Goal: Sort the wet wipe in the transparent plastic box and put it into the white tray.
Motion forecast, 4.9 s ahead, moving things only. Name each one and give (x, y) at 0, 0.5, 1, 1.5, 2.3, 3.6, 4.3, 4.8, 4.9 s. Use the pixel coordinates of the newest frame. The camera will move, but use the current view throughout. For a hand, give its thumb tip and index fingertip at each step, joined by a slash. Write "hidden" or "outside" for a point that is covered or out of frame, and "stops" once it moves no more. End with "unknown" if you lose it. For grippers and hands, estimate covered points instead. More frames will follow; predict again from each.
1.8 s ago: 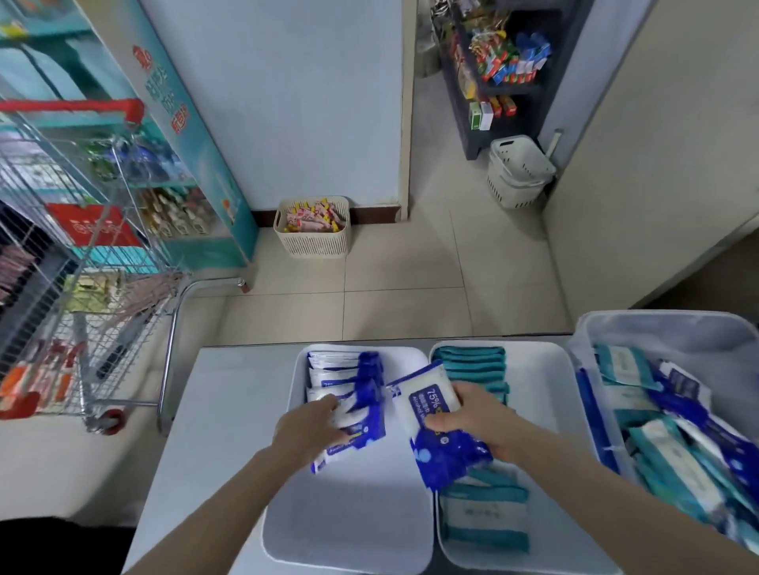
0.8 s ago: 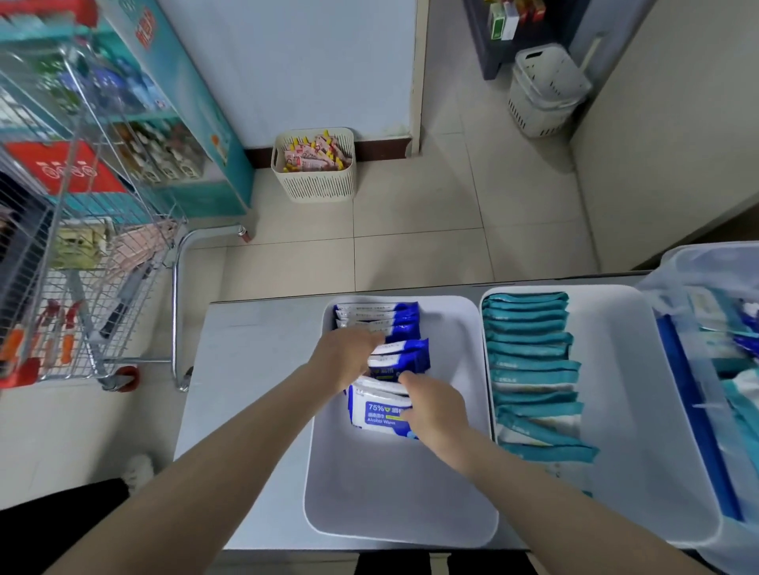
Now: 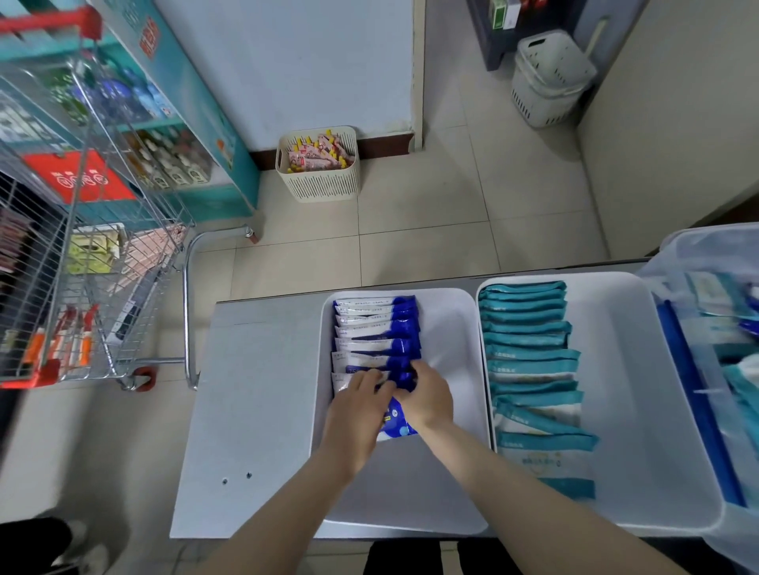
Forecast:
blue and white wipe packs: (382, 413) (384, 423) (373, 427) stops
teal and white wipe packs: outside outside outside outside outside outside (686, 349) (698, 361) (682, 363)
teal and white wipe packs: (716, 293) (716, 293) (716, 293) (716, 293) (716, 293) (716, 293) outside (711, 325) (714, 333)
left hand: (376, 443)/(389, 403) (391, 419)/(400, 384) (651, 408)/(674, 402) outside (758, 353)/(739, 345) outside (650, 348)/(647, 346) (655, 357)/(653, 355) (642, 361)/(638, 359)
right hand: (398, 387)/(398, 375) (443, 392)/(434, 364) outside/(753, 407) outside outside/(752, 380) outside outside (735, 324)/(696, 304) (729, 340)/(703, 320)

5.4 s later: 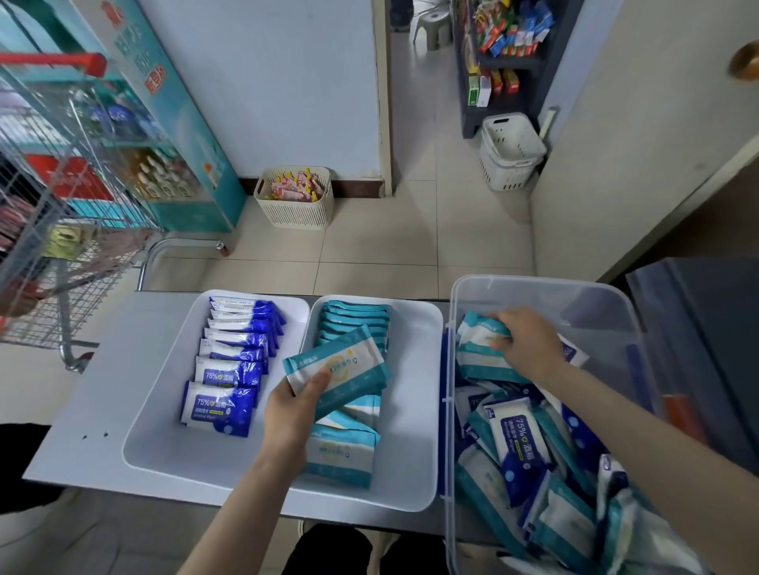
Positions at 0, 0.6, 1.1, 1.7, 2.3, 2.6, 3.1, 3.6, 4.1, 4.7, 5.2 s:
teal and white wipe packs: (338, 369) (336, 406) (337, 417) (338, 419) (336, 422) (337, 423) (335, 412) (335, 412) (335, 412) (335, 412) hidden
teal and white wipe packs: (489, 347) (495, 318) (345, 435) (314, 456) (308, 454) (302, 453) (330, 430) stops
blue and white wipe packs: (518, 446) (518, 446) (518, 446) (518, 446) (518, 446) (518, 446) (513, 424) (466, 410) (444, 372) (474, 395) (449, 370)
blue and white wipe pack: hidden hidden (553, 355) (553, 355) (553, 355) (553, 355) (553, 355) (553, 355) (557, 350) (492, 407) (452, 370)
blue and white wipe packs: hidden hidden hidden hidden hidden hidden hidden (609, 386) (609, 386) (609, 386) (562, 363)
left hand: (328, 369)/(326, 370) (325, 404)/(321, 393) (322, 454)/(327, 438) (324, 420)/(342, 402) (306, 422)/(313, 421) (314, 422)/(316, 421) (430, 415)/(439, 411) (472, 399)/(475, 413) (423, 363)/(432, 357) (463, 363)/(467, 371) (429, 347)/(428, 351)
right hand: (494, 338)/(489, 317) (515, 323)/(524, 318) (381, 437)/(381, 419) (350, 473)/(355, 450) (353, 465)/(357, 462) (352, 455)/(353, 449) (499, 465)/(523, 426) (496, 451)/(476, 415) (553, 360)/(556, 360) (516, 393)/(509, 375) (551, 367)/(569, 364)

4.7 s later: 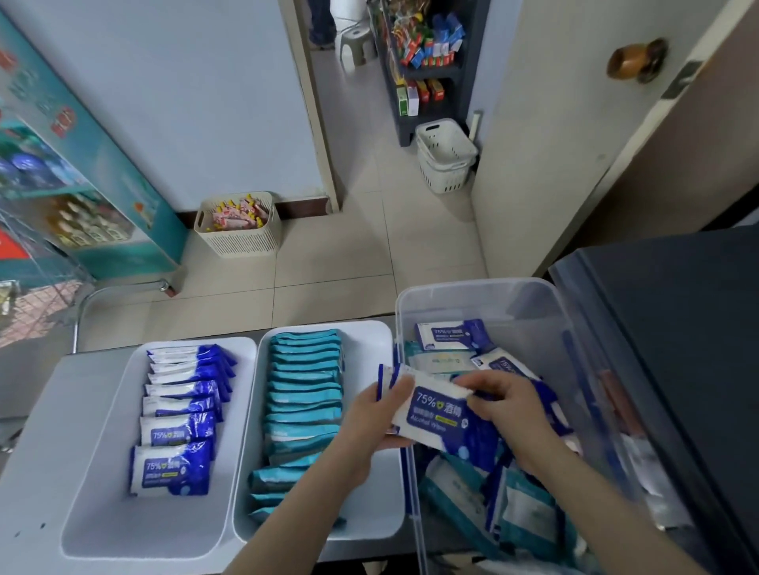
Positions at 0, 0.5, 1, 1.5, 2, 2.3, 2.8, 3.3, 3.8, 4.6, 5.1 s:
blue and white wipe packs: (427, 409) (399, 388) (367, 379) (350, 381) (329, 383) (252, 394) (160, 486) (175, 470) (187, 456) (175, 463) (169, 451)
blue and white wipe pack: (445, 417) (401, 388) (370, 378) (353, 380) (333, 378) (258, 392) (167, 492) (176, 477) (192, 462) (180, 472) (168, 468)
blue and white wipe packs: (510, 370) (504, 362) (448, 339) (448, 353) (435, 355) (421, 334) (153, 440) (169, 510) (176, 508) (177, 514) (162, 509)
left hand: (409, 380)/(417, 387) (375, 369)/(376, 373) (345, 360)/(344, 363) (326, 365)/(323, 368) (300, 372)/(302, 375) (224, 385)/(224, 389) (134, 475)/(139, 458) (145, 460)/(153, 452) (144, 455)/(161, 443) (153, 445)/(168, 431) (258, 437)/(268, 423)
right hand: (465, 399)/(454, 384) (502, 363)/(518, 356) (458, 331)/(456, 326) (454, 360)/(447, 335) (458, 357)/(454, 348) (449, 343)/(449, 331) (179, 436)/(179, 409) (182, 503)/(181, 493) (182, 496)/(195, 475) (178, 490)/(186, 474) (321, 442)/(314, 429)

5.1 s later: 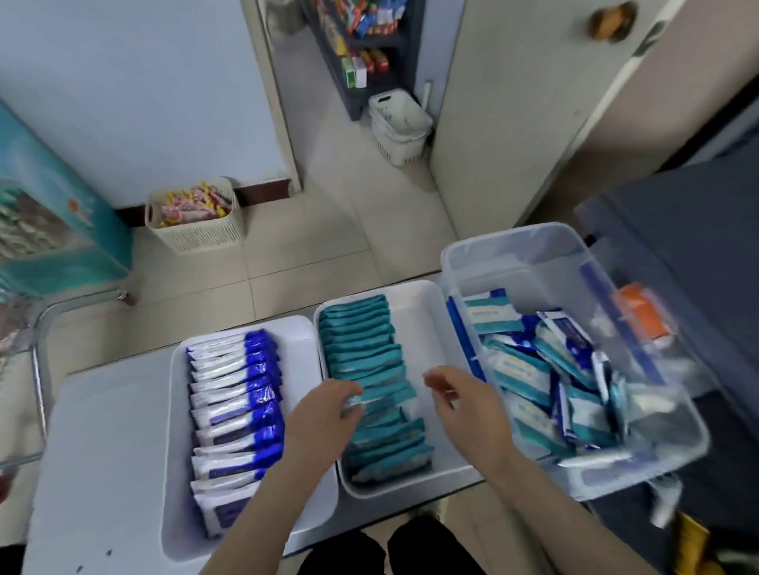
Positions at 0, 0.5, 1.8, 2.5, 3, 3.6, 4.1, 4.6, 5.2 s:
teal and white wipe packs: (588, 417) (600, 417) (491, 356) (519, 366) (484, 345) (432, 369) (379, 395) (370, 372) (365, 332)
teal and white wipe pack: (493, 315) (493, 315) (490, 318) (505, 368) (471, 347) (425, 370) (377, 396) (371, 374) (367, 338)
teal and white wipe packs: hidden hidden hidden (544, 303) (513, 311) (502, 312) (492, 317) (461, 337) (369, 392)
left hand: (359, 400)/(361, 386) (487, 394)/(493, 385) (432, 353)/(443, 358) (486, 356)/(485, 356) (463, 352)/(445, 346) (420, 380)/(402, 372) (373, 408)/(357, 403) (361, 389)/(351, 378) (351, 340)/(349, 315)
right hand: (432, 388)/(421, 378) (583, 407)/(567, 390) (495, 320)/(495, 311) (506, 357)/(501, 337) (529, 328)/(522, 326) (506, 302)/(509, 295) (498, 317)/(506, 310) (479, 341)/(484, 325) (381, 377)/(367, 359)

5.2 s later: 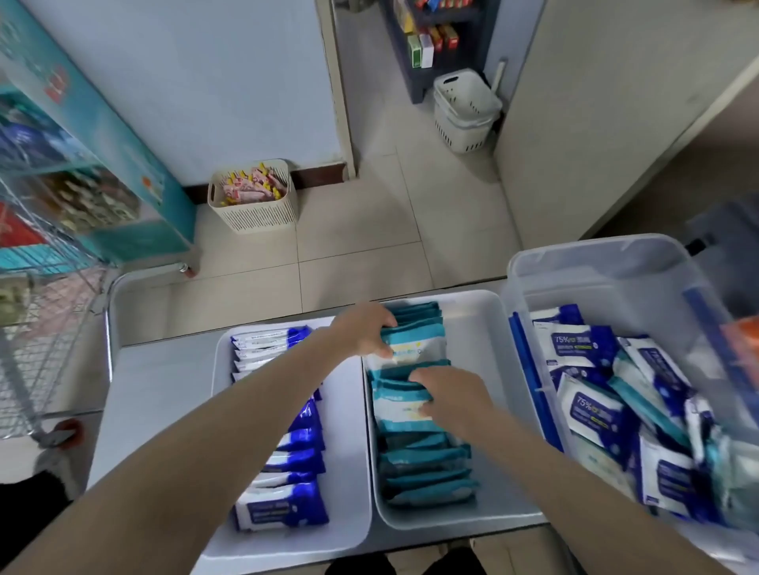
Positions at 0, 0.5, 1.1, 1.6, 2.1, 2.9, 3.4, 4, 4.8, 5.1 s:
blue and white wipe packs: (674, 480) (674, 480) (674, 480) (671, 478) (627, 404) (664, 435) (659, 448) (568, 400) (484, 404) (442, 413)
blue and white wipe packs: (576, 346) (576, 346) (576, 346) (576, 346) (576, 346) (576, 346) (576, 346) (572, 343) (553, 311) (571, 324)
left hand: (393, 351)/(393, 322) (390, 350)/(386, 332) (472, 400)/(490, 383) (596, 430)/(615, 414) (594, 399)/(607, 399) (634, 428)/(625, 420) (629, 448)/(616, 423) (539, 399)/(523, 417) (462, 404)/(449, 411) (425, 414)/(419, 421)
right hand: (422, 396)/(409, 373) (409, 387)/(404, 359) (590, 412)/(576, 387) (654, 440)/(647, 441) (657, 432)/(628, 433) (622, 384)/(638, 383) (641, 445)/(626, 424) (579, 334)/(569, 320) (560, 316)/(571, 309) (551, 308)/(556, 302)

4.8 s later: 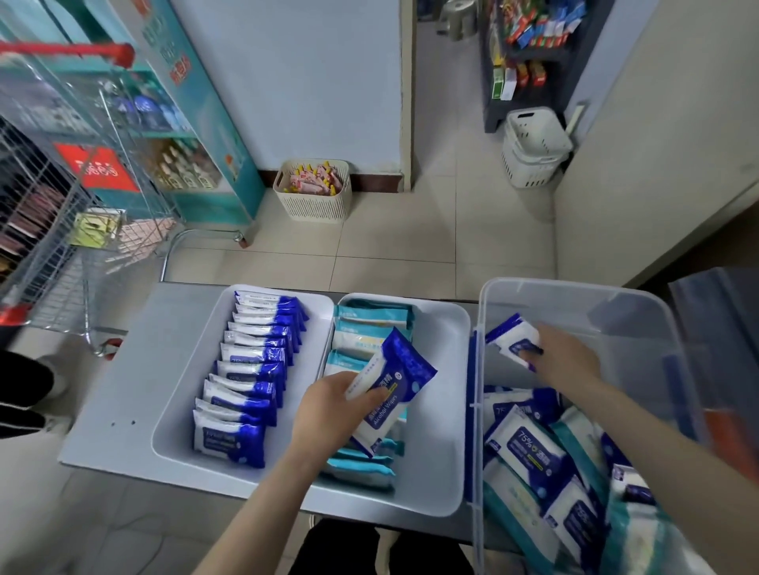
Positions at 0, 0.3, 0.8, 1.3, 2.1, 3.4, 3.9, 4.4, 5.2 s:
blue and white wipe packs: (389, 385) (350, 382) (226, 358) (223, 340) (217, 339) (265, 353) stops
blue and white wipe packs: (517, 340) (497, 342) (310, 399) (232, 381) (213, 374) (248, 384) stops
teal and white wipe pack: hidden hidden hidden hidden hidden (597, 516) (529, 418) (515, 409) (528, 449)
teal and white wipe pack: hidden hidden hidden hidden hidden (583, 430) (575, 423) (584, 403) (528, 456)
left hand: (382, 387)/(372, 392) (350, 387)/(345, 393) (240, 364)/(239, 367) (235, 344)/(250, 330) (233, 322)/(249, 310) (543, 470)/(549, 431) (509, 413)/(519, 408) (503, 401)/(503, 386) (496, 395)/(485, 381)
right hand: (522, 347)/(536, 343) (484, 324)/(491, 319) (298, 413)/(307, 388) (258, 383)/(248, 375) (246, 355)/(243, 332) (615, 466)/(595, 468) (580, 463)/(568, 425) (583, 412)/(577, 388) (519, 445)/(527, 412)

